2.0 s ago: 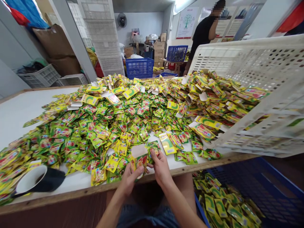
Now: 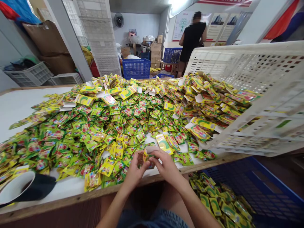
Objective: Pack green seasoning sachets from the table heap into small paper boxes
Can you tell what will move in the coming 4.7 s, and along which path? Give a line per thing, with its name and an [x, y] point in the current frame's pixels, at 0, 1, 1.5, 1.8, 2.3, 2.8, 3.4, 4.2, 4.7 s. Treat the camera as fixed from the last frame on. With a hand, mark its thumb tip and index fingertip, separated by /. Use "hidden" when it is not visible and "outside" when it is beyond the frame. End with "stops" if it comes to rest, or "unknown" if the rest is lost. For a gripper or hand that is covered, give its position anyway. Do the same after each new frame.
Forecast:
small yellow paper box: [147, 160] [148, 164] [148, 165] [147, 165] [179, 163] hidden hidden hidden hidden
small yellow paper box: [172, 142] [172, 142] [172, 142] [172, 142] [172, 142] [172, 142] [128, 171] [126, 167] [130, 168]
bunch of green seasoning sachets: hidden hidden hidden hidden hidden hidden [147, 147] [151, 150] [153, 150]
left hand: [148, 160]/[147, 153] [146, 160]/[145, 152] [145, 158]/[145, 154] [145, 157]/[146, 156] [142, 161]/[142, 155] [143, 164]/[144, 160] [134, 169]/[133, 160] [133, 164]/[133, 158] [136, 162]/[136, 156]
right hand: [151, 159]/[148, 160] [153, 154]/[151, 150] [150, 156]/[148, 154] [150, 154]/[149, 155] [182, 158]/[178, 156] [171, 148]/[177, 142] [144, 147]/[143, 145] [155, 146]/[156, 145] [157, 146]/[154, 146]

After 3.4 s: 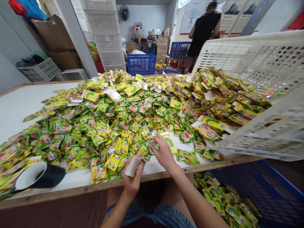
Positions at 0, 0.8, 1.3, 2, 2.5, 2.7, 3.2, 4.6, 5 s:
small yellow paper box: [134, 167] [132, 163] [135, 163] [140, 164] [141, 167] [144, 167] [144, 167] [153, 159] [152, 160]
bunch of green seasoning sachets: [152, 144] [156, 147] [158, 147] [157, 148] [168, 145] [156, 148] [163, 148] [156, 152] [152, 152]
left hand: [140, 165]/[138, 157] [138, 160]/[138, 154] [141, 158]/[141, 152] [148, 161]/[148, 153] [146, 158]/[147, 149] [150, 159]/[149, 150] [151, 160]/[152, 156] [163, 160]/[160, 157] [161, 160]/[158, 156]
right hand: [150, 144]/[148, 142] [161, 143]/[161, 142] [162, 143]/[159, 143] [155, 150]/[156, 145] [169, 143]/[166, 143] [161, 146]/[158, 146] [161, 149]/[161, 144] [157, 155]/[157, 152] [153, 152]/[153, 150]

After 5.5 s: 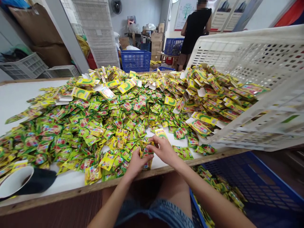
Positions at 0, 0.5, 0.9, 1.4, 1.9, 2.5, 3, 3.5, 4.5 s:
left hand: [154, 156]/[150, 148] [152, 155]/[149, 148] [152, 156]/[148, 149] [150, 155]/[147, 148] [149, 156]/[146, 147] [143, 157]/[144, 153] [144, 157]/[145, 155] [143, 156]/[143, 153] [144, 153]/[143, 151]
right hand: [148, 147]/[149, 144] [148, 150]/[146, 144] [146, 151]/[148, 152] [145, 154]/[146, 156] [146, 154]/[144, 151] [150, 153]/[147, 150] [148, 156]/[146, 154] [149, 155]/[147, 153] [148, 151]/[146, 151]

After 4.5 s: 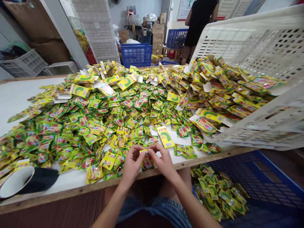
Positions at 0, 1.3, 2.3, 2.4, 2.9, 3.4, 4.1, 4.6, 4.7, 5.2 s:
small yellow paper box: [165, 137] [165, 137] [167, 137] [153, 146] [118, 171] [121, 170] [138, 165] [140, 167] [141, 166] [144, 164]
bunch of green seasoning sachets: hidden hidden hidden hidden [122, 133] [157, 137] [154, 149] [152, 152] [153, 150] [147, 153]
left hand: [145, 152]/[144, 151] [146, 159]/[146, 152] [143, 159]/[138, 147] [143, 159]/[135, 144] [122, 166]/[115, 159] [125, 163]/[123, 152] [145, 159]/[144, 150] [146, 158]/[144, 149] [147, 157]/[145, 149] [157, 159]/[153, 157]
right hand: [150, 150]/[148, 150] [151, 155]/[149, 154] [162, 143]/[167, 135] [156, 152]/[156, 143] [120, 144]/[117, 136] [154, 137]/[156, 138] [152, 153]/[153, 147] [155, 149]/[153, 146] [153, 152]/[153, 146] [153, 150]/[149, 147]

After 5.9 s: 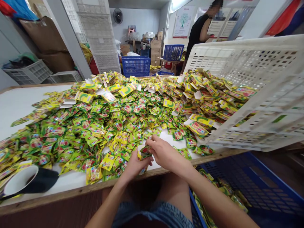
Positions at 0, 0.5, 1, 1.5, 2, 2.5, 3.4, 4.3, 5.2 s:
small yellow paper box: [143, 158] [147, 159] [148, 159] [147, 160] [146, 158] [145, 157] [144, 161] [150, 160] hidden
small yellow paper box: [197, 129] [197, 129] [197, 129] [197, 129] [197, 129] [197, 129] [197, 129] [197, 129] [191, 125]
left hand: [153, 158]/[150, 153] [154, 159]/[153, 157] [153, 161]/[154, 158] [155, 159]/[152, 158] [152, 157]/[149, 152] [148, 155]/[139, 145] [142, 158]/[144, 156] [142, 159]/[143, 153] [140, 157]/[140, 152]
right hand: [152, 151]/[148, 151] [151, 153]/[148, 155] [149, 157]/[146, 155] [151, 155]/[150, 151] [147, 151]/[147, 149] [152, 154]/[152, 149] [146, 157]/[143, 154] [159, 155]/[155, 154] [186, 126]/[191, 123]

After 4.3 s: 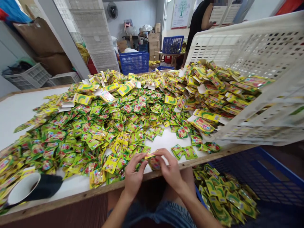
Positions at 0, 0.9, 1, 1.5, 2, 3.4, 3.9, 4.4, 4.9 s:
small yellow paper box: [202, 125] [197, 121] [178, 126] [134, 160] [133, 163] [135, 161] [135, 161] [140, 161] [158, 161]
bunch of green seasoning sachets: hidden hidden hidden hidden hidden [180, 148] [177, 149] [176, 150] [165, 140]
left hand: [145, 160]/[146, 154] [144, 158]/[143, 153] [143, 158]/[141, 149] [137, 155]/[134, 147] [137, 156]/[137, 151] [140, 155]/[137, 147] [140, 155]/[139, 149] [145, 156]/[142, 146] [168, 160]/[165, 157]
right hand: [163, 155]/[159, 155] [191, 123]/[196, 119] [174, 131]/[179, 125] [151, 131]/[154, 121] [157, 128]/[155, 124] [183, 150]/[176, 147] [181, 153]/[177, 149] [179, 158]/[175, 148] [166, 145]/[165, 141]

